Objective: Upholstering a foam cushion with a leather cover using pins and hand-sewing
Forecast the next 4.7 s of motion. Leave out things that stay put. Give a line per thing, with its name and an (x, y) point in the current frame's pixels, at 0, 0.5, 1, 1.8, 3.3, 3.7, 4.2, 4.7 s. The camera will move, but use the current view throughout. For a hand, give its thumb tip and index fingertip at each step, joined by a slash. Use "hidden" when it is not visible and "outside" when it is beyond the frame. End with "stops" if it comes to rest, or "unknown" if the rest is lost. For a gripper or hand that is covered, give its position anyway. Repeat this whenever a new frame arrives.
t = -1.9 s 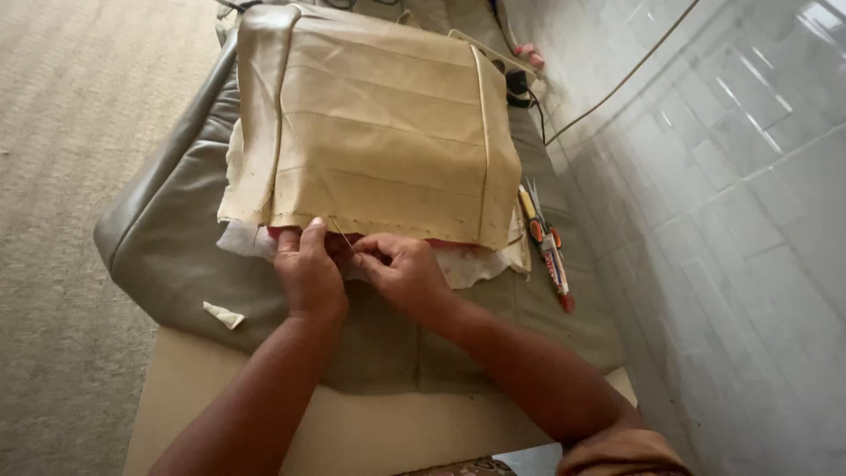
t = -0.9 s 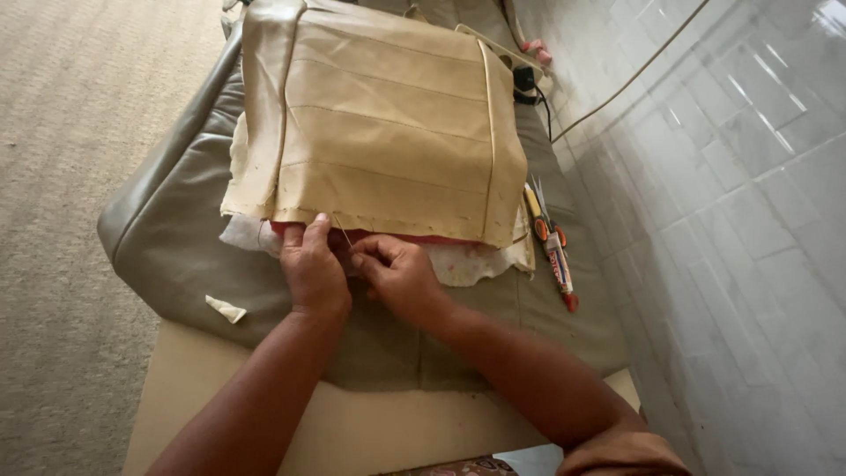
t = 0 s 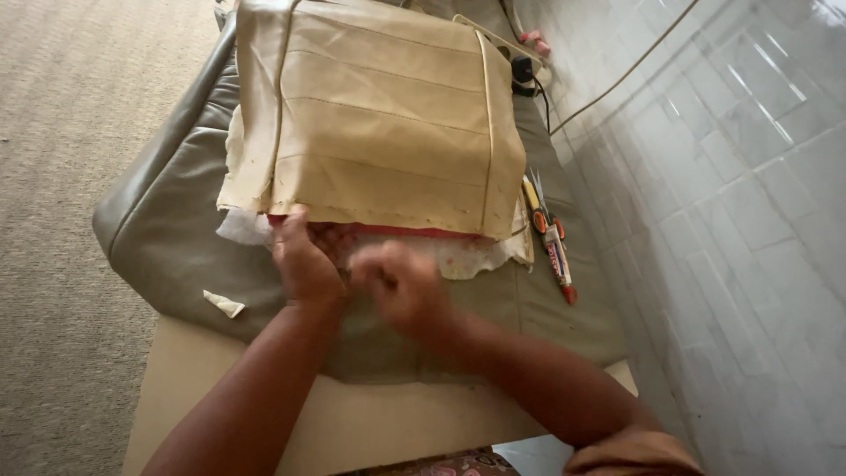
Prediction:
sewing needle with thread: (333, 226) (325, 231) (323, 229) (357, 385) hidden hidden hidden hidden
left hand: (307, 207)/(308, 201) (297, 205)/(300, 197) (300, 207)/(301, 195) (307, 208)/(316, 210) (584, 431)/(588, 430) (472, 356)/(454, 346) (453, 238)/(454, 246) (453, 243)/(460, 252)
right hand: (360, 266)/(352, 268) (333, 241)/(326, 233) (328, 241)/(327, 235) (370, 348)/(353, 349) (499, 270)/(480, 260) (493, 221)/(502, 206) (488, 218)/(489, 223) (490, 224)/(484, 225)

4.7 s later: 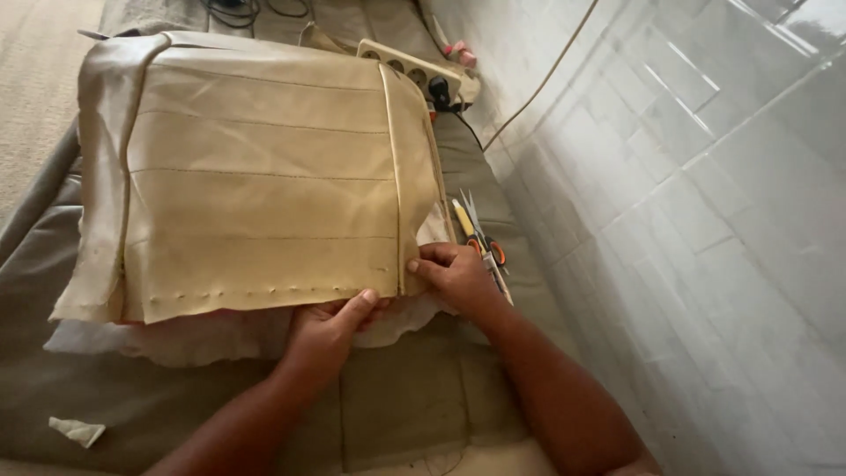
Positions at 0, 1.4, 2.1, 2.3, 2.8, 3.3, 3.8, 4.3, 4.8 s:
left hand: (371, 294)/(382, 301) (354, 277)/(367, 279) (414, 284)/(409, 292) (413, 282)/(408, 283) (409, 289)/(406, 286) (410, 287)/(407, 285) (414, 289)/(409, 288) (426, 279)/(420, 278) (411, 291)/(409, 302)
right hand: (413, 265)/(408, 265) (431, 252)/(440, 258) (478, 285)/(466, 284) (469, 282)/(457, 278) (469, 277)/(460, 279) (451, 277)/(437, 277) (444, 276)/(446, 265) (416, 289)/(413, 286) (400, 403)/(394, 411)

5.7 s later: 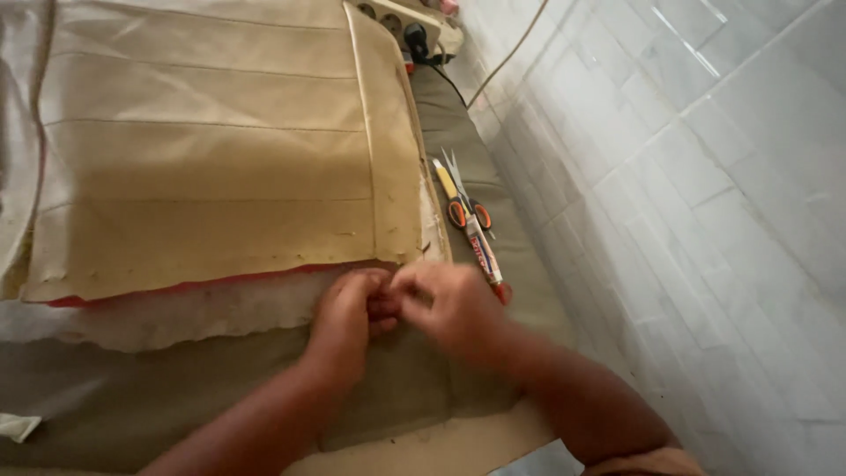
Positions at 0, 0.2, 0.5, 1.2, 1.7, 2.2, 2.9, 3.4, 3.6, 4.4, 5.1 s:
sewing needle with thread: hidden (355, 395) (357, 383) (362, 353) (384, 298) (404, 251) (404, 248) (401, 251) (405, 249) (397, 253) (422, 269)
left hand: (373, 282)/(385, 282) (392, 271)/(394, 275) (382, 284)/(393, 282) (395, 275)/(395, 285) (377, 258)/(388, 273) (375, 260)/(377, 270) (381, 259)/(383, 268) (390, 257)/(386, 267) (384, 258)/(384, 269) (387, 260)/(387, 272) (364, 259)/(373, 269)
right hand: (398, 301)/(392, 297) (375, 385)/(369, 384) (387, 322)/(384, 324) (387, 342)/(365, 337) (452, 260)/(439, 249) (425, 250)/(411, 246) (432, 253)/(423, 253) (426, 260)/(416, 257) (432, 257)/(424, 252) (421, 264)/(411, 257) (445, 274)/(436, 265)

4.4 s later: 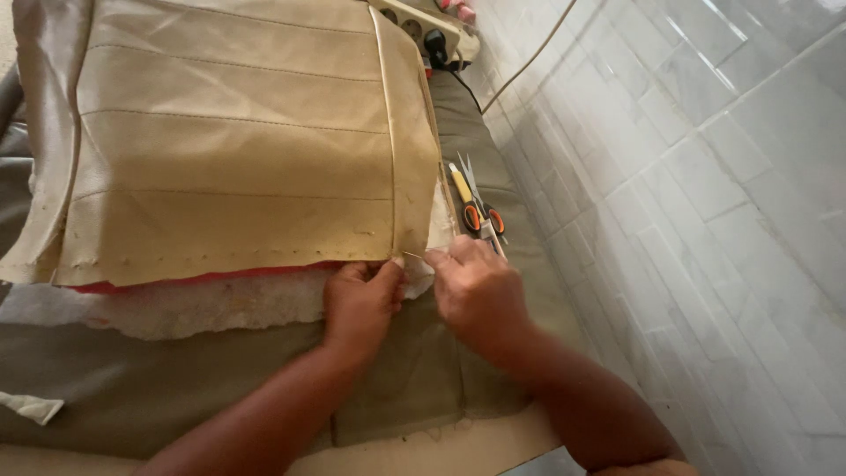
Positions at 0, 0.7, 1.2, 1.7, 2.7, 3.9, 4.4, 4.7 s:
sewing needle with thread: (415, 255) (441, 273) (425, 254) (425, 253) (416, 255) (432, 259) (422, 256) (420, 258)
left hand: (403, 262)/(402, 275) (382, 260)/(389, 271) (405, 256)/(403, 273) (402, 260)/(408, 274) (402, 261)/(405, 277) (395, 250)/(407, 267) (404, 257)/(405, 276) (406, 260)/(404, 274)
right hand: (439, 267)/(429, 260) (463, 279)/(455, 269) (455, 264)/(447, 256) (455, 267)/(445, 259) (440, 271)/(436, 263) (461, 274)/(449, 263) (449, 275)/(440, 265) (450, 276)/(438, 266)

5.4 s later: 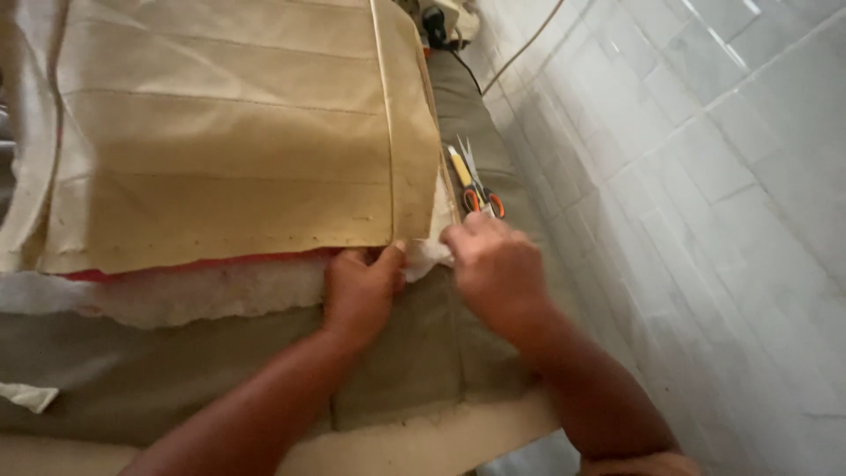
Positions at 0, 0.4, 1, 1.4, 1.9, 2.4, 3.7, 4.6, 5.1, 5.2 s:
beige leather cushion cover: (222, 120) (223, 121) (215, 113) (215, 108) (214, 98) (209, 115) (212, 110) (203, 102) stops
sewing needle with thread: (407, 240) (401, 240) (381, 240) (380, 244) (360, 239) (246, 413) (356, 412) (367, 243) (352, 241) (346, 241)
left hand: (398, 247)/(398, 259) (378, 240)/(389, 251) (357, 232)/(368, 247) (366, 237)/(377, 249) (361, 244)/(382, 258) (350, 243)/(372, 251) (354, 321)/(379, 331) (333, 246)/(339, 260) stops
right hand: (452, 243)/(447, 239) (434, 244)/(430, 246) (404, 237)/(398, 233) (395, 248)/(394, 237) (369, 243)/(371, 229) (294, 352)/(270, 363) (367, 401)/(376, 396) (409, 256)/(387, 248) (386, 248)/(373, 246) (384, 244)/(366, 242)

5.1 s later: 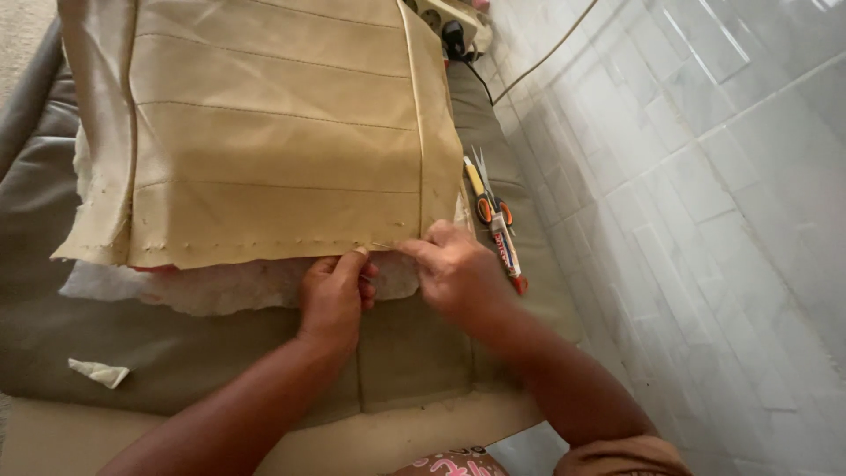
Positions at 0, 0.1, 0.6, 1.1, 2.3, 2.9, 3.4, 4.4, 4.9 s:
sewing needle with thread: (383, 247) (378, 246) (379, 245) (398, 247) (388, 250) (348, 243) hidden hidden hidden
left hand: (366, 250)/(369, 266) (362, 249)/(368, 264) (349, 241)/(365, 261) (365, 248)/(374, 264) (364, 249)/(379, 269) (333, 242)/(356, 257) (369, 248)/(376, 270) (420, 334)/(429, 319) (347, 274)/(348, 272)
right hand: (414, 255)/(402, 252) (411, 251)/(396, 248) (413, 245)/(399, 243) (427, 253)/(417, 251) (415, 250)/(400, 245) (362, 247)/(363, 240) (377, 468)/(364, 463) (416, 355)/(422, 353) (433, 441)/(434, 437)

